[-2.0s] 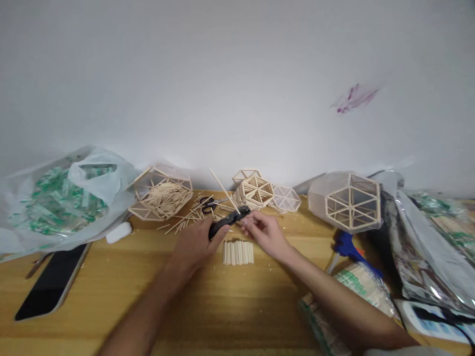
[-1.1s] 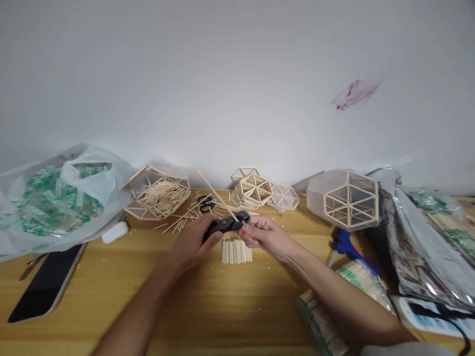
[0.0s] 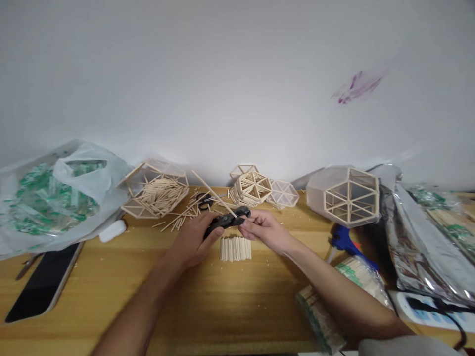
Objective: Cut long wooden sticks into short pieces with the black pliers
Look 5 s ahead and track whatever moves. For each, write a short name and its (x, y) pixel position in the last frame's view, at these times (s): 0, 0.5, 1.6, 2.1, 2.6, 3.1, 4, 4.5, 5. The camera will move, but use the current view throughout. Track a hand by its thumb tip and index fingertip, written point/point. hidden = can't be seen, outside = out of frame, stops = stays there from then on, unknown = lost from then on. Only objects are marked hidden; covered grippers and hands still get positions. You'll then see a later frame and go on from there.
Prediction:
black pliers: (227, 221) (227, 219) (226, 221) (233, 231) (210, 206) (203, 204) (184, 196) stops
long thin wooden stick: (216, 195) (215, 195) (226, 200) (241, 204) (243, 202) (224, 228) (209, 226) stops
left hand: (221, 227)/(223, 220) (222, 226)/(222, 222) (222, 225)/(212, 230) (230, 233)/(217, 239) (210, 210)/(207, 225) (224, 221)/(219, 222) (205, 207)/(201, 211) stops
right hand: (241, 222)/(243, 232) (240, 222)/(240, 228) (245, 217)/(239, 210) (239, 218)/(239, 222) (241, 219)/(240, 223) (233, 257)/(232, 257) (226, 239)/(229, 240) stops

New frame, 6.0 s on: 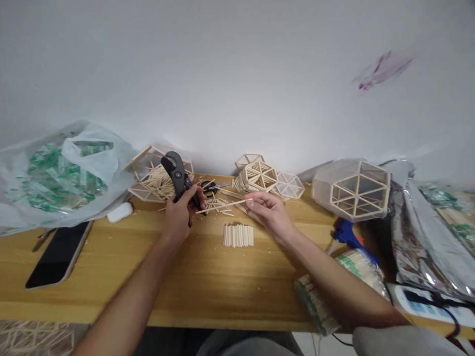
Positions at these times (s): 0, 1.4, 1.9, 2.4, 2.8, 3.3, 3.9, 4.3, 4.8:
black pliers: (177, 178) (235, 203) (235, 203) (234, 204) (233, 204) (224, 199) (220, 193) (184, 177) (178, 180)
long thin wooden stick: (221, 207) (260, 223) (259, 223) (261, 224) (260, 222) (250, 208) (233, 218) (226, 198) (217, 200)
left hand: (199, 186)/(201, 191) (223, 213)/(220, 203) (222, 213)/(219, 207) (220, 213)/(217, 209) (220, 214)/(217, 213) (219, 207)/(215, 206) (228, 205)/(220, 219) (209, 192)/(206, 192) (197, 186)/(195, 195)
right hand: (247, 203)/(245, 198) (249, 206)/(254, 199) (247, 205)/(252, 200) (247, 204)/(252, 200) (248, 203)/(252, 199) (245, 202)/(244, 202) (250, 198)/(251, 197) (245, 201)/(249, 203) (247, 212)/(241, 207)

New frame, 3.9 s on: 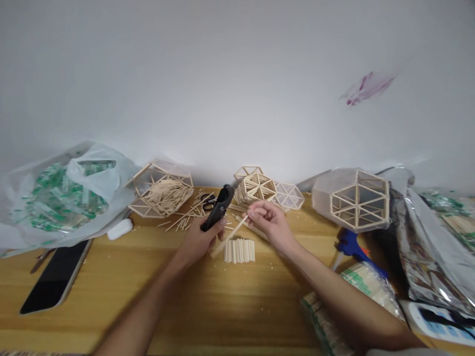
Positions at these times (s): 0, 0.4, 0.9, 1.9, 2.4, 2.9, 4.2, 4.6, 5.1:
black pliers: (219, 208) (183, 193) (177, 195) (184, 198) (182, 196) (188, 196) (221, 210) (224, 212) (228, 215)
long thin wooden stick: (232, 233) (225, 212) (216, 214) (222, 218) (223, 217) (225, 218) (233, 195) (230, 198) (228, 200)
short flat wooden measuring piece: (240, 222) (240, 222) (241, 221) (237, 225) (238, 223) (239, 222) (244, 210) (244, 212) (244, 215)
left hand: (227, 219)/(219, 234) (207, 207)/(204, 207) (196, 201)/(194, 210) (204, 204)/(199, 216) (203, 204)/(201, 207) (204, 204)/(201, 210) (219, 218)/(220, 199) (220, 221)/(223, 200) (225, 226)/(230, 206)
right hand: (248, 212)/(250, 210) (244, 215)/(248, 217) (247, 225)/(241, 220) (241, 227)/(235, 224) (240, 225)/(237, 221) (239, 226)/(234, 221) (247, 212)/(245, 224) (246, 214)/(244, 225) (245, 215)/(247, 230)

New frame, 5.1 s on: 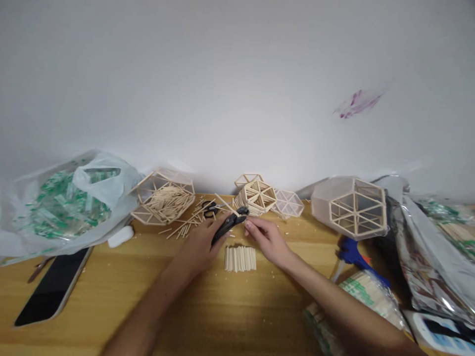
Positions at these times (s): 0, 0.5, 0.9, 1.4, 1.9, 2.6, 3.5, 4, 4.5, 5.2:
black pliers: (229, 222) (231, 222) (230, 223) (230, 222) (229, 221) (224, 220) (232, 226) (231, 226) (237, 241) (238, 241)
long thin wooden stick: (229, 208) (230, 208) (229, 207) (229, 207) (227, 207) (224, 205) (232, 210) (232, 211) (243, 217) (246, 217)
left hand: (226, 233)/(231, 213) (226, 234)/(232, 214) (226, 234)/(232, 219) (225, 233)/(228, 220) (223, 230)/(222, 218) (221, 225)/(214, 234) (228, 232)/(222, 238) (226, 232)/(222, 232) (237, 248)/(232, 235) (236, 247)/(227, 241)
right hand: (247, 223)/(248, 237) (246, 222)/(250, 237) (247, 223)/(250, 238) (246, 222)/(249, 238) (242, 222)/(261, 238) (244, 228)/(239, 224) (247, 225)/(248, 238) (245, 226)/(244, 236) (246, 226)/(248, 241) (249, 220)/(253, 238)

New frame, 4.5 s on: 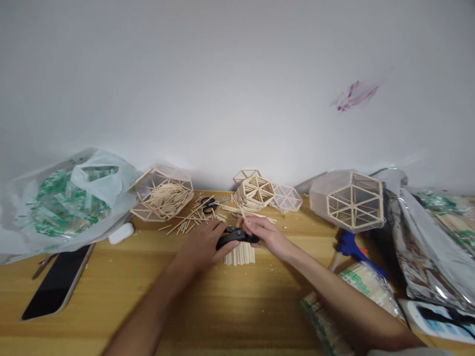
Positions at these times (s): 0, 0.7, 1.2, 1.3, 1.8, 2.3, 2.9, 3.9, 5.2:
black pliers: (236, 235) (237, 236) (226, 219) (225, 219) (229, 220) (229, 220) (230, 223) (231, 230) (230, 233)
long thin wooden stick: (241, 212) (244, 212) (235, 206) (235, 206) (233, 207) (231, 208) (230, 208) (229, 213) (243, 213)
left hand: (235, 242)/(231, 230) (235, 241)/(226, 236) (224, 226)/(213, 233) (223, 225)/(213, 231) (226, 227)/(218, 228) (225, 227)/(220, 227) (226, 229)/(219, 232) (226, 237)/(223, 235) (232, 236)/(219, 241)
right hand: (244, 221)/(246, 235) (246, 214)/(251, 232) (247, 212)/(244, 218) (242, 218)/(241, 221) (241, 222)/(243, 223) (241, 222)/(241, 230) (244, 223)/(245, 234) (248, 234)/(244, 240) (242, 222)/(242, 224)

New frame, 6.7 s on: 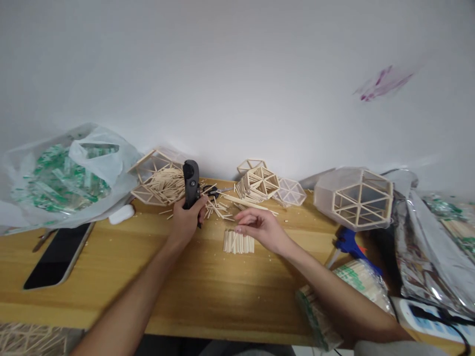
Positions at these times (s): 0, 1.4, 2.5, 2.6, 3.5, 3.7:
black pliers: (191, 186) (192, 186) (199, 190) (198, 190) (227, 204) (232, 207)
long thin wooden stick: (215, 209) (216, 206) (229, 209) (229, 209) (250, 218) (254, 221)
short flat wooden measuring piece: hidden (243, 209) (254, 210) (256, 210) (261, 207) (262, 207)
left hand: (208, 196)/(202, 205) (211, 196)/(206, 201) (218, 202)/(216, 204) (218, 203)/(214, 204) (222, 214)/(221, 207) (223, 217)/(221, 208)
right hand: (233, 231)/(234, 221) (247, 215)/(245, 209) (237, 217)/(238, 218) (240, 215)/(240, 216) (246, 209)/(243, 211) (246, 209)/(248, 219)

